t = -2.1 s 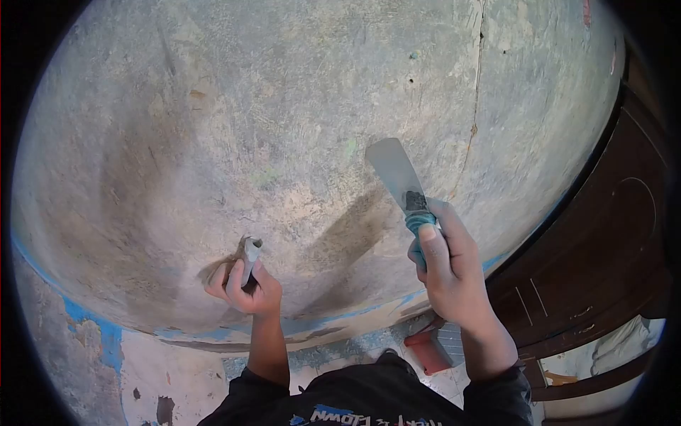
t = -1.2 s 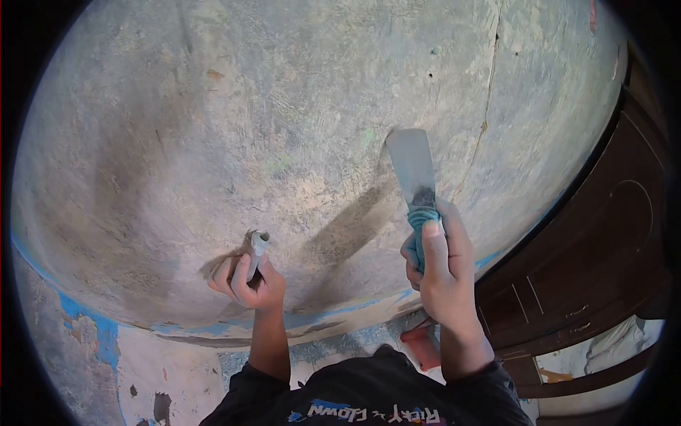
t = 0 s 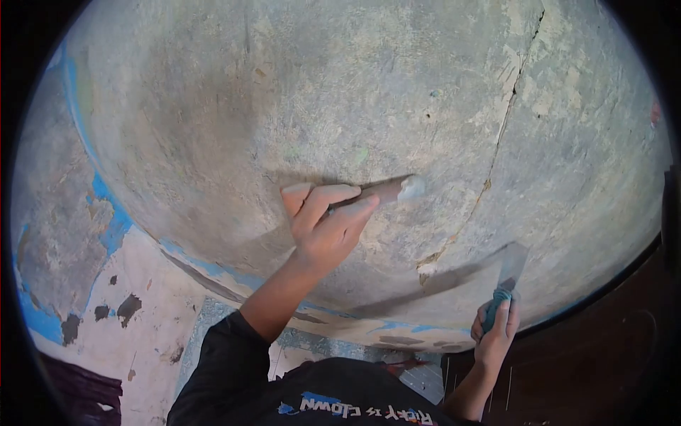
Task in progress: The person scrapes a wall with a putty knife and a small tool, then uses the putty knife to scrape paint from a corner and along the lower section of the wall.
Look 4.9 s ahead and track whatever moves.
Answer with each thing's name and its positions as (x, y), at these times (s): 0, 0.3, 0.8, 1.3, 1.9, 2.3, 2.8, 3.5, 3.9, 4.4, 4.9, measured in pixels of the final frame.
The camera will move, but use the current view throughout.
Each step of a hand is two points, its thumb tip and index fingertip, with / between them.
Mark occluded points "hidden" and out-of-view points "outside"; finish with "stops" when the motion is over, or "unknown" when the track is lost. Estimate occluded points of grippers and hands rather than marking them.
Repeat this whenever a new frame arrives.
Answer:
putty knife with teal handle: (505, 285) (500, 281) (487, 285) (478, 286) (474, 290) (473, 290) (472, 291) (469, 296) stops
small gray roll of sandpaper: (385, 192) (389, 186) (377, 202) (373, 230) (378, 175) (371, 173) (360, 168) (335, 152) (380, 162) (413, 196) (371, 161)
left hand: (369, 198)/(372, 198) (372, 196)/(377, 199) (369, 213)/(371, 213) (370, 238)/(366, 238) (371, 197)/(375, 195) (371, 198)/(380, 194) (353, 196)/(365, 189) (339, 185)/(347, 174) (361, 183)/(375, 184) (383, 205)/(397, 206) (364, 190)/(379, 186)
right hand: (508, 299)/(499, 290) (504, 297)/(494, 288) (490, 297)/(479, 291) (483, 296)/(471, 291) (479, 301)/(469, 297) (479, 301)/(468, 294) (477, 301)/(467, 292) (473, 309)/(466, 297) (477, 313)/(471, 301) (478, 311)/(471, 302) (474, 313)/(466, 305)

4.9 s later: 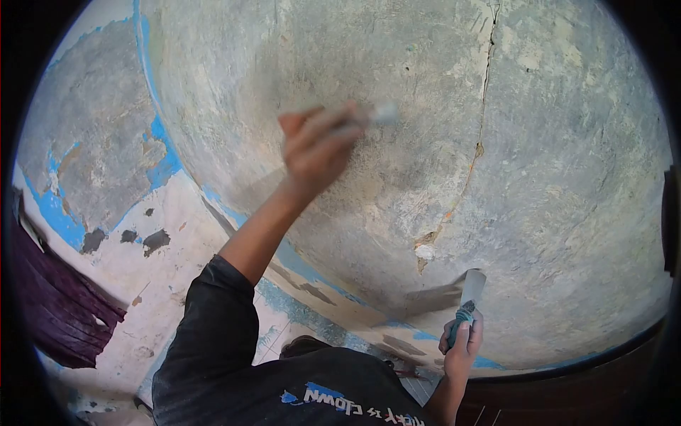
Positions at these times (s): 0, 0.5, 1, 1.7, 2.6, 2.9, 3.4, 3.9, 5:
putty knife with teal handle: (467, 306) (434, 300) (321, 265) (298, 279) (172, 221) (174, 202) (158, 136) (139, 97) (138, 92)
small gray roll of sandpaper: (368, 116) (293, 150) (249, 199) (223, 230) (144, 195) (142, 180) (132, 134) (141, 86) (146, 86)
left hand: (361, 143)/(373, 139) (290, 158)/(292, 157) (250, 205)/(247, 204) (224, 243)/(216, 232) (144, 205)/(139, 194) (143, 188)/(138, 179) (134, 137)/(130, 130) (143, 90)/(139, 85) (148, 89)/(144, 84)
right hand: (466, 320)/(462, 310) (432, 312)/(434, 302) (313, 274)/(320, 268) (294, 285)/(298, 281) (170, 224)/(173, 225) (172, 206)/(175, 205) (158, 137)/(160, 139) (139, 97)/(140, 98) (138, 91)/(139, 93)

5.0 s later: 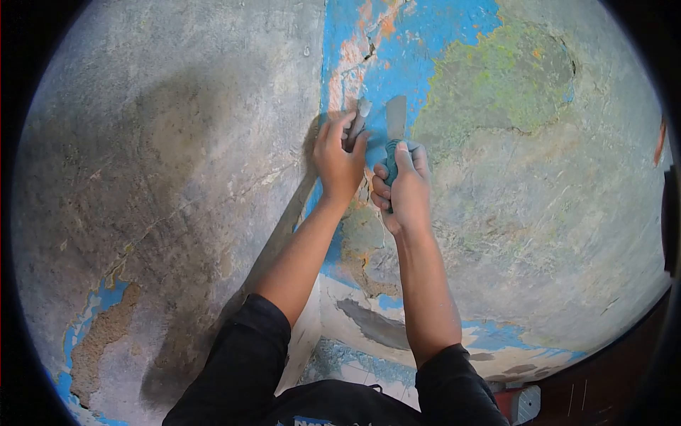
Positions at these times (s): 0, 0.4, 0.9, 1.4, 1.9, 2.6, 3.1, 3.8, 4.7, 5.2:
putty knife with teal handle: (396, 142) (394, 127) (438, 135) (440, 114) (443, 108) (453, 108) (456, 102) (442, 190) (396, 183) (321, 4)
small gray roll of sandpaper: (358, 121) (359, 120) (359, 122) (361, 121) (361, 120) (362, 122) (363, 123) (354, 175) (308, 28) hidden
left hand: (366, 133)/(355, 115) (364, 134)/(356, 117) (366, 134)/(357, 116) (364, 134)/(356, 116) (365, 133)/(355, 113) (367, 135)/(357, 115) (368, 135)/(358, 117) (361, 184)/(351, 166) (240, 94)/outside unknown
right hand: (400, 142)/(393, 146) (403, 130)/(396, 135) (448, 137)/(439, 138) (450, 117)/(441, 118) (453, 108)/(445, 110) (463, 106)/(452, 107) (463, 101)/(454, 102) (446, 198)/(443, 199) (402, 197)/(393, 182) (342, 27)/(332, 20)

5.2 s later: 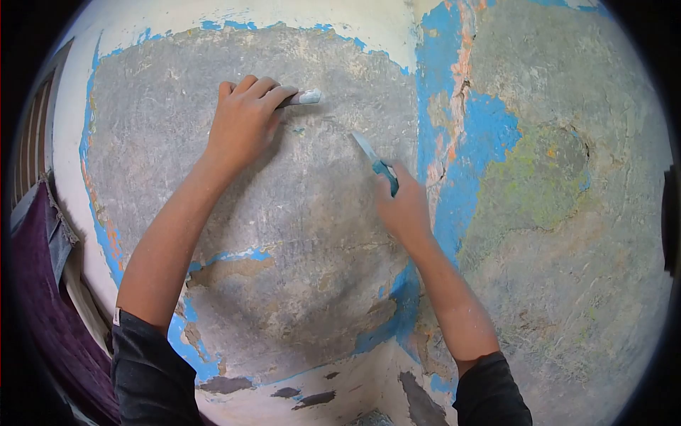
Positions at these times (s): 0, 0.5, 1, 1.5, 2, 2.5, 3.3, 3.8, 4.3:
putty knife with teal handle: (378, 163) (369, 120) (380, 69) (383, 68) (378, 70) (371, 67) (363, 51) (361, 48) (349, 43)
small gray roll of sandpaper: (299, 99) (287, 105) (283, 93) (287, 80) (297, 80) stops
left hand: (274, 112)/(292, 91) (266, 112)/(281, 98) (264, 98)/(275, 84) (267, 88)/(278, 74) (276, 88)/(287, 73) stops
right hand: (384, 176)/(386, 169) (375, 134)/(379, 131) (388, 77)/(390, 76) (391, 74)/(395, 74) (388, 76)/(392, 76) (378, 76)/(383, 78) (369, 59)/(375, 60) (369, 55)/(375, 55) (357, 53)/(362, 53)

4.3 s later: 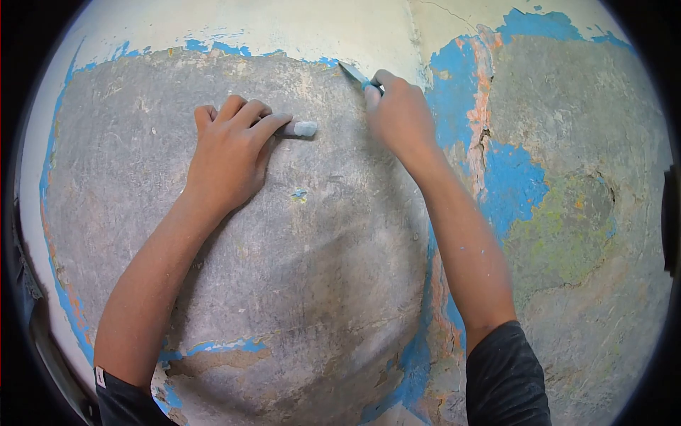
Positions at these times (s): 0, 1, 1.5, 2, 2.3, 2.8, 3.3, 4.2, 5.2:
putty knife with teal handle: (364, 82) (355, 73) (350, 77) (359, 88) (352, 83) (356, 85) (379, 101) (394, 256) (312, 247)
small gray roll of sandpaper: (297, 129) (296, 130) (291, 127) (286, 125) (287, 125) (284, 127) (284, 126) (287, 123) (242, 197)
left hand: (269, 137)/(284, 118) (266, 136)/(282, 118) (261, 134)/(278, 117) (255, 133)/(273, 116) (257, 133)/(273, 117) (254, 133)/(274, 117) (254, 131)/(272, 117) (259, 128)/(276, 111) (214, 213)/(230, 189)
right hand: (374, 94)/(379, 96) (362, 86)/(368, 84) (359, 86)/(367, 85) (365, 95)/(375, 96) (359, 91)/(369, 93) (363, 90)/(372, 90) (383, 109)/(391, 111) (399, 272)/(405, 266) (315, 271)/(325, 264)

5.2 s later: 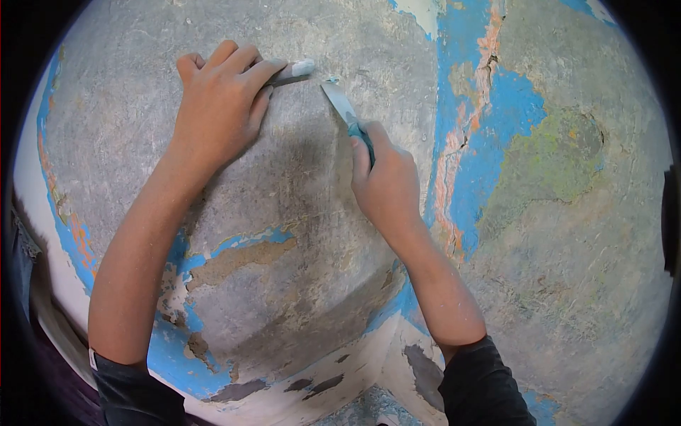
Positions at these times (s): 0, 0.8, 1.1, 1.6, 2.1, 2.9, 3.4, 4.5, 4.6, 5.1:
putty knife with teal handle: (352, 122) (357, 122) (357, 132) (356, 123) (350, 123) (348, 129) (352, 127) (361, 124) (361, 137) (367, 120)
right hand: (356, 143)/(362, 139) (359, 142)/(363, 139) (361, 152)/(367, 147) (360, 142)/(366, 136) (353, 141)/(355, 138) (355, 141)/(357, 137) (360, 143)/(364, 137) (369, 139)/(371, 132) (368, 147)/(370, 138) (374, 135)/(375, 123)

